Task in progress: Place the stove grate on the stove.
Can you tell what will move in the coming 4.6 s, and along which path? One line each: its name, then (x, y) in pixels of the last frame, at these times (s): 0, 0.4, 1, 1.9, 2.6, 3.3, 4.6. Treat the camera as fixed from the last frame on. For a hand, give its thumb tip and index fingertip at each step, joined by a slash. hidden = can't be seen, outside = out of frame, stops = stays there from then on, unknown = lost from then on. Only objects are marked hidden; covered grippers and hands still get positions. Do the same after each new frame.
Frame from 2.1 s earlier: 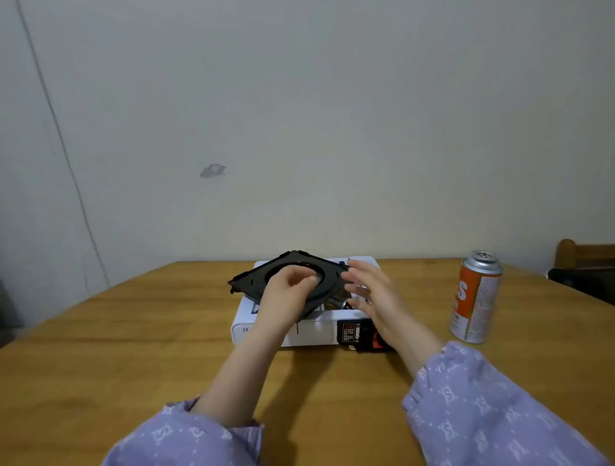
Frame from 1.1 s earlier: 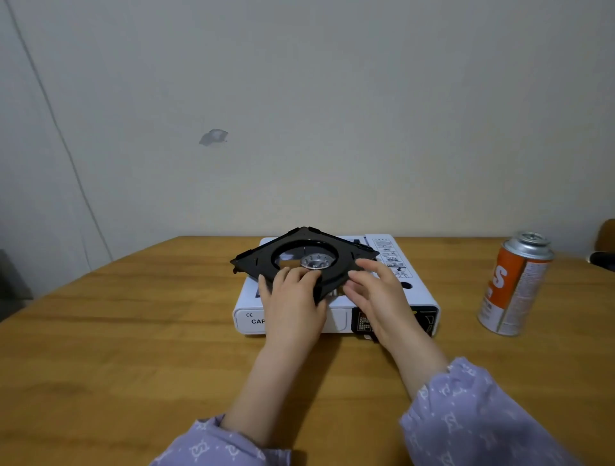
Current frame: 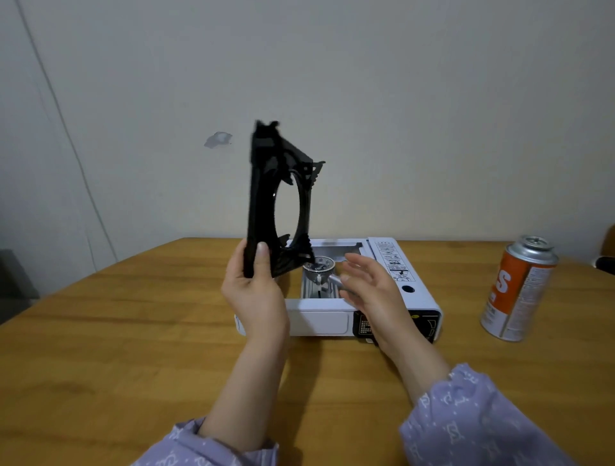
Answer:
black stove grate: (283, 205) (293, 223) (319, 246) (318, 252) (318, 259) (319, 264) (318, 268)
left hand: (259, 247)/(255, 236) (264, 254)/(260, 242) (273, 244)/(285, 248) (279, 265)/(279, 260) (270, 267)/(271, 273) (263, 271)/(263, 268) (264, 280)/(267, 277)
right hand: (340, 276)/(343, 254) (356, 270)/(369, 247) (369, 272)/(371, 263) (363, 263)/(365, 266) (375, 267)/(372, 270) (378, 271)/(376, 275) (377, 278)/(377, 281)

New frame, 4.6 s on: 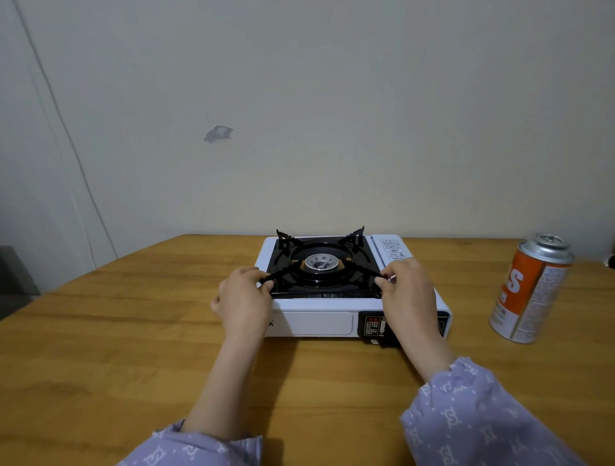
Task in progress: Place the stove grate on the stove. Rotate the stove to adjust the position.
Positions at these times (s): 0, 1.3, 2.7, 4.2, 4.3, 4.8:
black stove grate: (321, 266) (319, 264) (312, 258) (319, 255) (321, 254) (328, 253)
white portable gas stove: (340, 286) (340, 286) (327, 281) (334, 279) (336, 279) (341, 279)
white stove cover with printed instructions: (397, 251) (397, 251) (397, 272) (396, 278) (397, 280) (399, 283)
left hand: (265, 279)/(268, 275) (259, 281)/(212, 313) (318, 295)/(262, 308) (331, 294)/(307, 298) (330, 295)/(312, 300) (319, 292)/(299, 291)
right hand: (383, 277)/(383, 280) (408, 267)/(411, 260) (395, 306)/(404, 306) (386, 300)/(395, 294) (385, 301)/(395, 296) (395, 296)/(414, 296)

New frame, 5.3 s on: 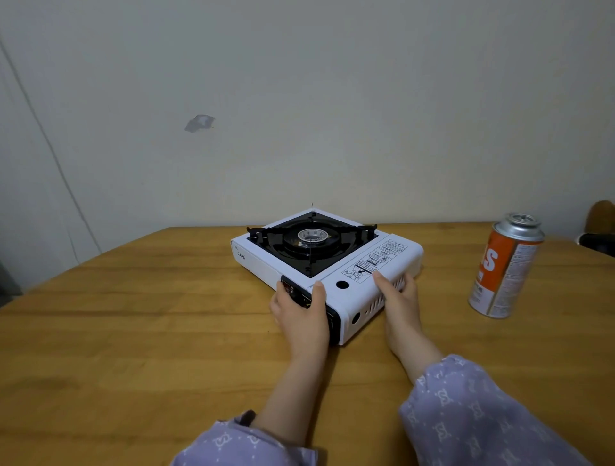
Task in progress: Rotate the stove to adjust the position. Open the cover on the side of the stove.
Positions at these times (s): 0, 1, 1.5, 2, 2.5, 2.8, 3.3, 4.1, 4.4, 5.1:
black stove grate: (312, 239) (320, 238) (321, 238) (327, 235) (332, 233) stops
white portable gas stove: (326, 263) (334, 260) (334, 260) (338, 258) stops
white stove cover with printed instructions: (378, 263) (371, 268) (371, 268) (366, 268) (359, 267) (354, 267) stops
left hand: (317, 283)/(284, 276) (287, 282)/(272, 277) (291, 286)/(275, 279) (286, 282)/(277, 281) (283, 277)/(280, 273) (276, 271)/(285, 271) (278, 272)/(271, 268) (283, 274)/(277, 268) (276, 277)/(274, 270) (277, 280)/(277, 266)
right hand: (371, 271)/(384, 262) (405, 270)/(441, 272) (407, 272)/(418, 266) (402, 275)/(421, 273) (400, 276)/(422, 280) (400, 274)/(421, 283) (397, 273)/(421, 283) (322, 300)/(335, 273) (299, 297)/(302, 267) (299, 301)/(303, 270)

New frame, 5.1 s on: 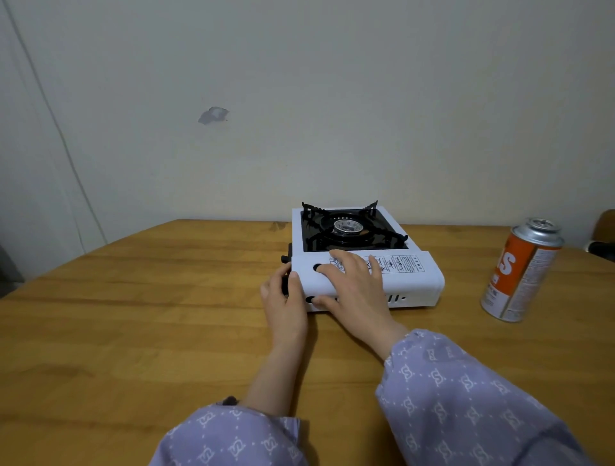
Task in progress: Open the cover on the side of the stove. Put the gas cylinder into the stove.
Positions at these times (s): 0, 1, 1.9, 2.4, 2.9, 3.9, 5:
white stove cover with printed instructions: (370, 265) (373, 274) (366, 279) (370, 299) (369, 316) (366, 324) (366, 324)
left hand: (293, 276)/(292, 262) (295, 282)/(293, 278) (287, 286)/(289, 280) (281, 279)/(289, 302) (282, 289)/(294, 307) (283, 301)/(286, 290) (521, 274)/(491, 247)
right hand: (314, 297)/(318, 267) (425, 281)/(439, 279) (417, 285)/(435, 288) (431, 278)/(433, 293) (434, 284)/(428, 307) (443, 291)/(439, 285) (511, 275)/(558, 260)

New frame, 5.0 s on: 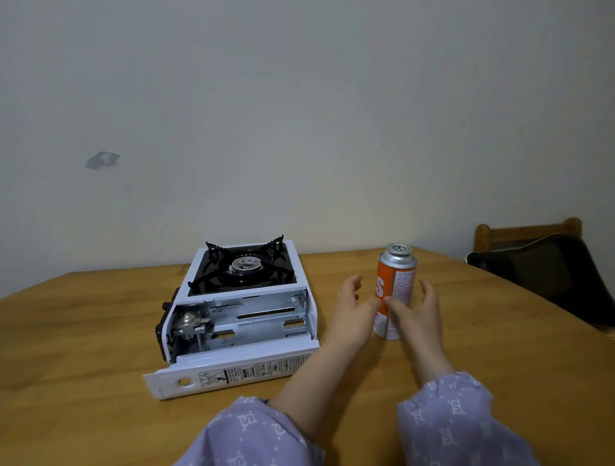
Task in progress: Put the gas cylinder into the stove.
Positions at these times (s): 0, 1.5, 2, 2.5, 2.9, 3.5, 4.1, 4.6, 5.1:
orange and white gas cylinder: (394, 292) (335, 296) (291, 299) (257, 292) (257, 299) (256, 305) (258, 315) stops
left hand: (381, 298)/(362, 273) (322, 291)/(293, 267) (271, 292)/(246, 265) (188, 286)/(195, 271) (199, 318)/(208, 310) (194, 310)/(203, 304) (182, 316)/(197, 307) (177, 319)/(198, 308) (174, 321)/(198, 308)
right hand: (384, 297)/(421, 278) (327, 319)/(328, 274) (286, 323)/(286, 262) (254, 313)/(242, 265) (260, 315)/(239, 273) (260, 320)/(238, 280) (256, 332)/(240, 291) (255, 337)/(238, 295) (253, 340)/(239, 295)

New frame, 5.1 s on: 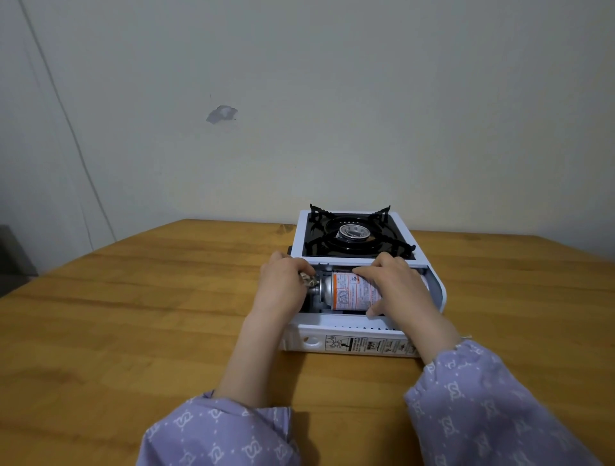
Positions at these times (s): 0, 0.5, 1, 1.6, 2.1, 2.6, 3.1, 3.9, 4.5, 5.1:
left hand: (295, 279)/(316, 270) (298, 277)/(318, 268) (301, 279)/(322, 267) (300, 278)/(322, 268) (300, 280)/(322, 268) (299, 282)/(322, 267) (301, 282)/(323, 267) (296, 285)/(324, 268) (308, 280)/(329, 270) (308, 277)/(328, 270)
right hand: (367, 313)/(353, 264) (361, 301)/(360, 258) (366, 291)/(364, 267) (365, 295)/(365, 262) (367, 291)/(368, 261) (367, 292)/(370, 260) (367, 292)/(370, 262) (367, 292)/(369, 259) (370, 290)/(371, 262) (365, 295)/(369, 263)

